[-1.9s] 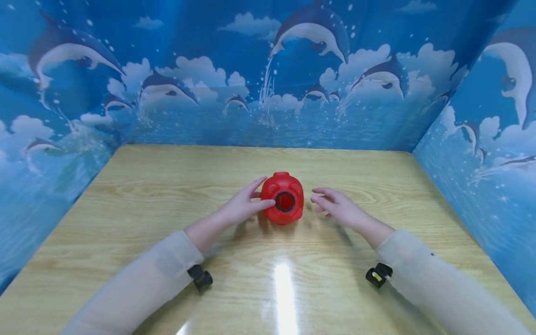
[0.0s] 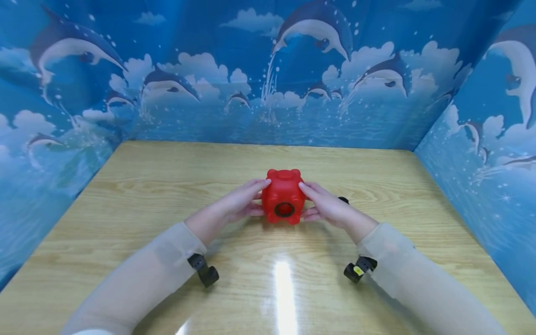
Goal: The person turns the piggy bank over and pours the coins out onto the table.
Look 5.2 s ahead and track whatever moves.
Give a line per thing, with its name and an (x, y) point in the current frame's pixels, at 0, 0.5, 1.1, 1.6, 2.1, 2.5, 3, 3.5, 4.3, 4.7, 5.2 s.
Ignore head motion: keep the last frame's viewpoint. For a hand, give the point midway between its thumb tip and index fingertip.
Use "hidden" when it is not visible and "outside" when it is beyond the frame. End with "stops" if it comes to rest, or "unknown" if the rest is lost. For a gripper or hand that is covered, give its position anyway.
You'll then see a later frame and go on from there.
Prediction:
red piggy bank: (284, 196) (283, 194) (283, 192) (282, 190) (282, 189) (283, 188) (282, 186) (282, 181) (280, 187) (282, 173) (281, 180)
left hand: (271, 184) (274, 184) (274, 185) (274, 181) (273, 183) (275, 181) (276, 181) (276, 180) stops
right hand: (299, 185) (297, 180) (296, 179) (292, 180) (288, 184) (288, 182) (291, 183) (290, 180) (287, 179) stops

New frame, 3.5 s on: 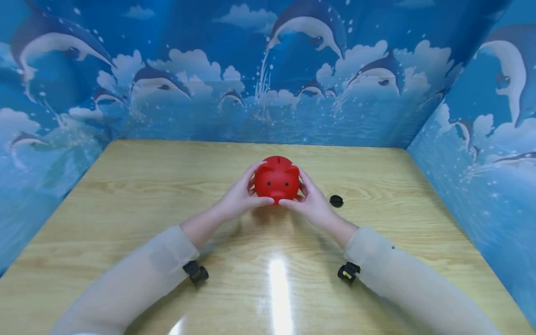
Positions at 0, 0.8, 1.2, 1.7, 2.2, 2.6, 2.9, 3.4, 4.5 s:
red piggy bank: (276, 181) (275, 187) (277, 172) (275, 179) (276, 168) (276, 169) (276, 175) (275, 173) (277, 168)
left hand: (271, 179) (269, 178) (271, 173) (271, 175) (271, 171) (269, 172) (271, 174) (270, 171) (272, 167)
right hand: (285, 180) (281, 179) (284, 174) (283, 176) (283, 172) (282, 174) (283, 175) (283, 172) (283, 168)

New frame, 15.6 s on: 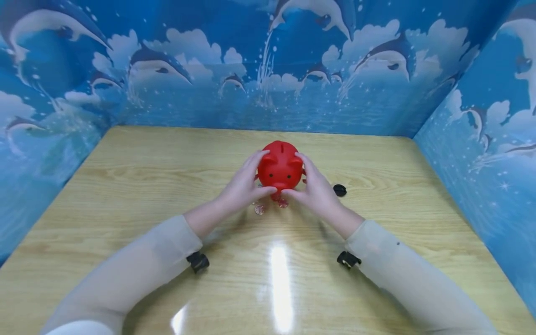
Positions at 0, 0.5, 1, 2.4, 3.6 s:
red piggy bank: (280, 167) (280, 163) (281, 158) (278, 155) (277, 152)
left hand: (273, 170) (275, 164) (275, 158) (273, 154) (271, 152)
right hand: (287, 171) (288, 166) (288, 160) (284, 156) (284, 154)

